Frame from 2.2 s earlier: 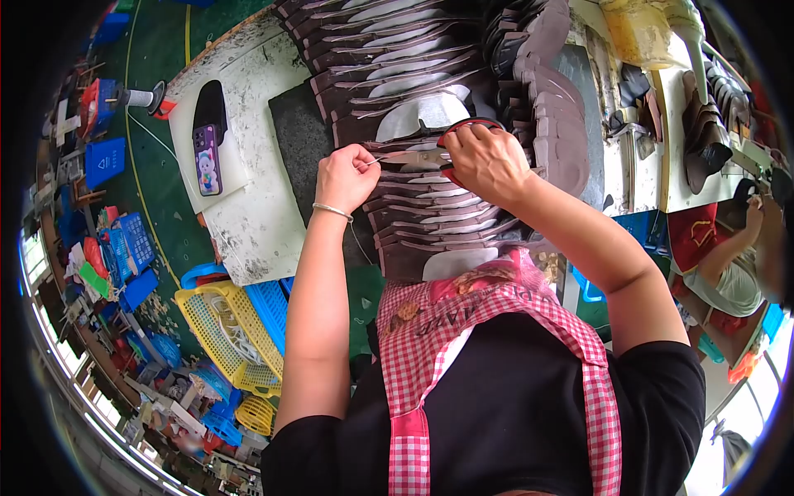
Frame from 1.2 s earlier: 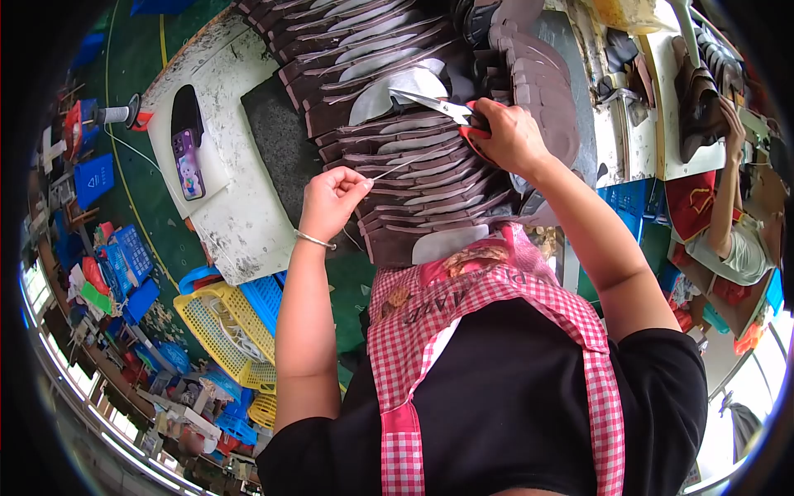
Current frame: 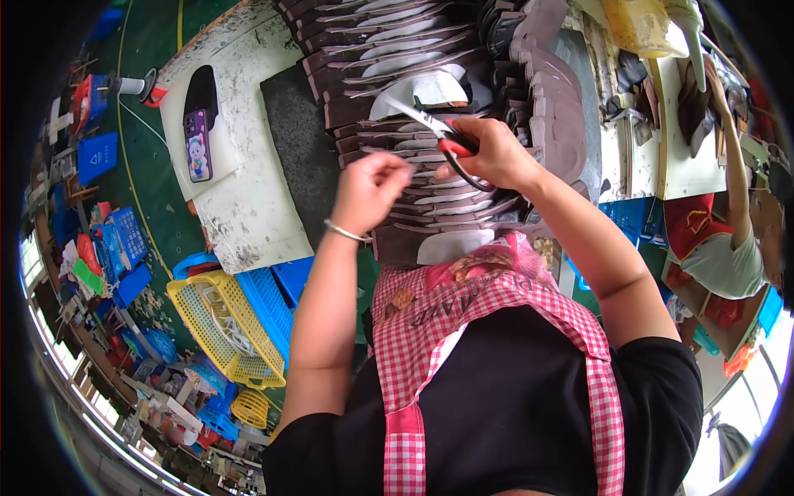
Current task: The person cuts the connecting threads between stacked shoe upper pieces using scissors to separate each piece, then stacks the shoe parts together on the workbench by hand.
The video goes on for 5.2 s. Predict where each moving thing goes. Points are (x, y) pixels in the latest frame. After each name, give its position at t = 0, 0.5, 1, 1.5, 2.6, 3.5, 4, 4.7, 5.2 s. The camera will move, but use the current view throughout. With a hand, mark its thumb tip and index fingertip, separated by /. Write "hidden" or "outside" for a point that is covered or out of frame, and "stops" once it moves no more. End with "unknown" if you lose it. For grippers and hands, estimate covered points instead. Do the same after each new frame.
red-handled scissors: (442, 130) (483, 130) (459, 155) (437, 156) (459, 169) (488, 155) (476, 159) (437, 166) (482, 175)
white thread: (411, 167) (388, 180) (389, 162) (371, 166) (391, 175) (417, 202) (390, 186) (400, 199) (403, 222)
left hand: (406, 173)/(406, 170) (381, 184)/(377, 184) (383, 166)/(366, 172) (371, 171)/(369, 171) (386, 179)/(369, 185) (411, 209)/(409, 208) (390, 185)/(373, 191) (396, 200)/(398, 199) (400, 227)/(394, 229)
right hand: (442, 168)/(447, 140) (495, 147)/(499, 127) (469, 170)/(477, 140) (449, 170)/(454, 143) (467, 180)/(473, 151) (501, 172)/(503, 151) (494, 169)/(499, 155) (446, 195)/(455, 166) (499, 187)/(503, 171)

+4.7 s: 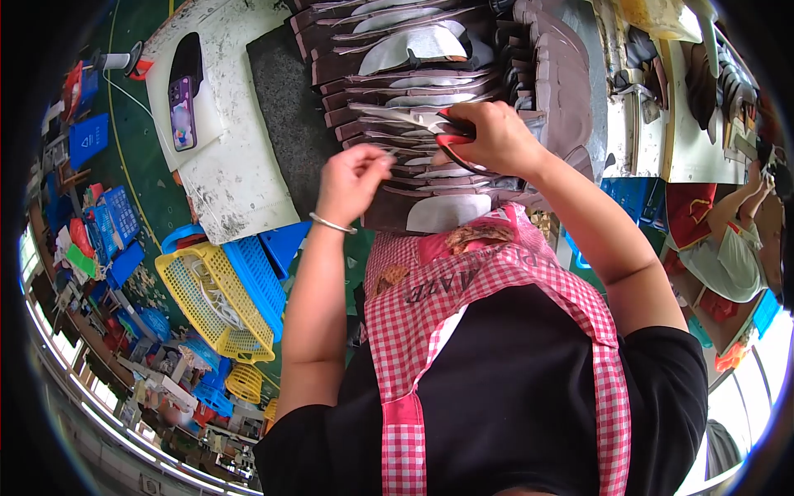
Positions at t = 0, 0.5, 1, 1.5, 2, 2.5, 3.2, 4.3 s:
red-handled scissors: (432, 123) (482, 136) (459, 157) (442, 157) (496, 151) (484, 155) (434, 171) (498, 175)
white thread: (391, 159) (398, 184) (391, 166) (379, 176) (350, 228) (328, 215) (313, 212) (329, 210)
left hand: (386, 160)/(389, 159) (390, 190)/(384, 192) (378, 171)/(365, 177) (374, 175)/(374, 176) (415, 196)/(407, 195) (391, 182)/(378, 185) (370, 184)/(365, 183) (390, 218)/(380, 222)
right hand: (441, 153)/(452, 124) (499, 150)/(504, 133) (471, 172)/(475, 140) (458, 166)/(463, 136) (506, 168)/(510, 147) (501, 172)/(507, 153) (451, 172)/(456, 153) (504, 192)/(511, 174)

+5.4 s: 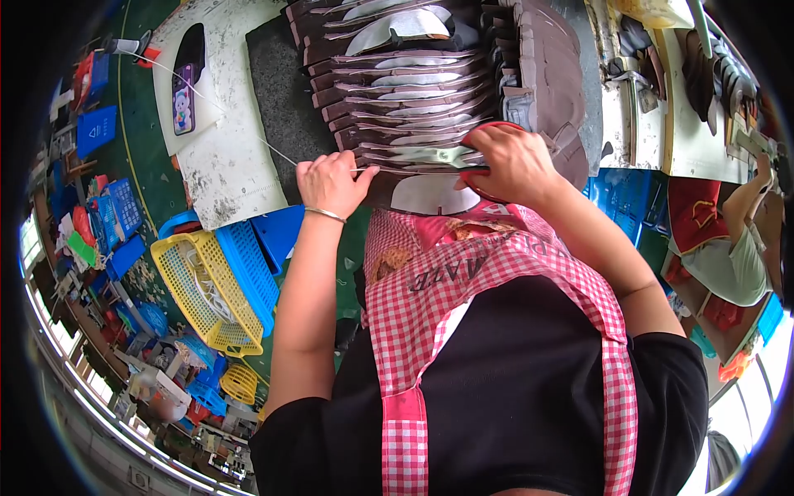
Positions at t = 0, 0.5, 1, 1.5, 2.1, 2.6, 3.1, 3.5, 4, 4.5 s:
red-handled scissors: (457, 156) (409, 161) (415, 166) (410, 161) (405, 157) (493, 122) (592, 131) (648, 132) (658, 123) (658, 123)
white thread: (295, 164) (289, 171) (294, 173) (294, 176) (292, 177) (180, 183) hidden hidden hidden hidden
left hand: (370, 170)/(352, 175) (354, 178)/(352, 180) (351, 182)/(345, 183) (349, 178)/(345, 178) (347, 181)/(343, 180) (382, 179)/(378, 167) (379, 179)/(364, 181) (366, 164)/(348, 158) (342, 89)/(330, 84) (337, 133)/(332, 119)
right hand: (464, 177)/(473, 142) (426, 170)/(433, 149) (427, 178)/(440, 158) (417, 183)/(434, 149) (413, 181)/(424, 149) (489, 151)/(508, 128) (572, 140)/(586, 144) (636, 135)/(648, 134) (559, 17)/(572, 19) (565, 136)/(584, 104)

